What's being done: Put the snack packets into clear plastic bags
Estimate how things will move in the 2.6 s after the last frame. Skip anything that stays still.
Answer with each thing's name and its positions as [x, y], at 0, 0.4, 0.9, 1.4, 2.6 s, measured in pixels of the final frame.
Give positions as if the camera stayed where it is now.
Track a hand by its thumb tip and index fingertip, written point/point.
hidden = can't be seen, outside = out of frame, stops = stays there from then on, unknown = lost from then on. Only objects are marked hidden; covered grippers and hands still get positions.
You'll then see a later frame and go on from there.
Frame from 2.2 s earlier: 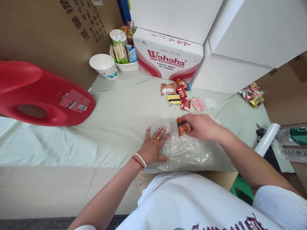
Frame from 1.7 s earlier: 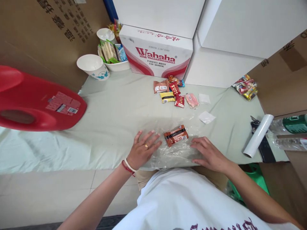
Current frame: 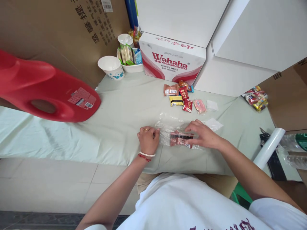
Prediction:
red-brown snack packet: [181, 138] [182, 137] [180, 135] [177, 136] [173, 131]
clear plastic bag: [177, 131] [177, 131] [175, 133] [175, 137] [173, 131]
left hand: [158, 129]/[157, 135] [161, 128]/[153, 119] [164, 128]/[161, 130] [165, 137]/[161, 140] [167, 131]/[165, 127]
right hand: [186, 140]/[185, 133] [182, 123]/[182, 116] [180, 126]/[178, 127] [178, 144]/[171, 144] [176, 133]/[175, 129]

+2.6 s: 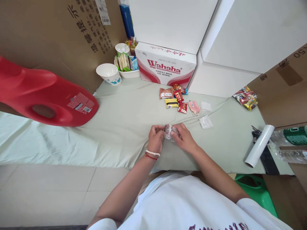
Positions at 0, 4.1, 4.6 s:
white rectangular dish: [129, 73] [256, 103] [240, 97]
white paper bowl with blue print: [109, 73] [109, 73] [102, 81]
left hand: [163, 131]/[161, 128] [149, 135]/[145, 136] [116, 99]/[103, 89]
right hand: [172, 133]/[171, 129] [239, 115]/[238, 118] unknown

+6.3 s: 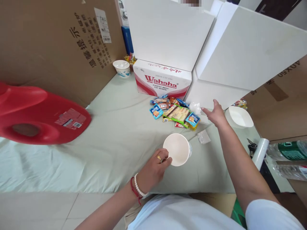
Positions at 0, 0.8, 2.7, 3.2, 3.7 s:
white paper bowl with blue print: [177, 150] [236, 116] hidden hidden hidden
white paper bowl with blue print: [122, 68] [122, 68] [122, 68] [122, 66] [142, 106]
left hand: [161, 161]/[173, 162] [149, 153]/[151, 152] [122, 112]/[121, 112] [127, 72]/[124, 68] [134, 117]/[140, 117]
right hand: [204, 108]/[211, 99] [238, 122]/[237, 123] unknown

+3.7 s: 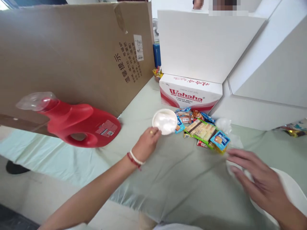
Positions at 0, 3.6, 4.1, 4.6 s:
pink translucent plate: hidden hidden [149, 89] [155, 147]

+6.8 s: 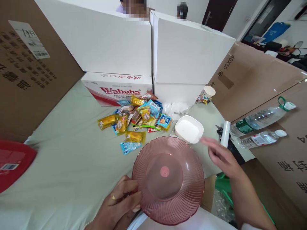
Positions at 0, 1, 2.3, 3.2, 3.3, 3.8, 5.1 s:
pink translucent plate: [168, 180] [206, 112] [209, 112] stops
clear plastic bag: [175, 138] [175, 138] [164, 158] [165, 156] [163, 150] [163, 148] [161, 150]
left hand: [135, 198]/[137, 208] [113, 195]/[115, 193] [161, 160]/[162, 163] [157, 160]/[156, 161] [155, 158]/[154, 159] [154, 162]/[154, 164] [154, 157]/[155, 158]
right hand: [207, 161]/[198, 144] [209, 117]/[207, 114] [164, 169]/[161, 171] [168, 162]/[170, 163] [170, 162]/[172, 163] [166, 152]/[170, 150] [158, 153]/[164, 149]

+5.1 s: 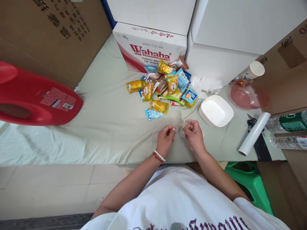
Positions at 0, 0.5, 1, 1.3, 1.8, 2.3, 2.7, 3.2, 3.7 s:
clear plastic bag: [181, 125] [185, 120] [185, 128] [183, 133] [171, 130] [169, 136] [170, 132] [170, 141] [168, 141]
yellow snack packet: [173, 85] [173, 85] [173, 85] [173, 85] [173, 85] [173, 85] [173, 85] [173, 85] [183, 86]
left hand: [177, 127]/[177, 129] [184, 124]/[183, 126] [168, 115]/[166, 120] [165, 118]/[165, 121] [152, 121]/[154, 122] [135, 132]/[135, 135] [157, 147]/[162, 140] [155, 145]/[155, 132] [145, 145]/[147, 135]
right hand: [182, 125]/[187, 123] [188, 124]/[188, 124] [200, 126]/[199, 127] [201, 119]/[189, 118] [175, 133]/[176, 133] [191, 127]/[192, 127] [182, 105]/[181, 100] [190, 130]/[186, 129] [180, 95]/[181, 88]

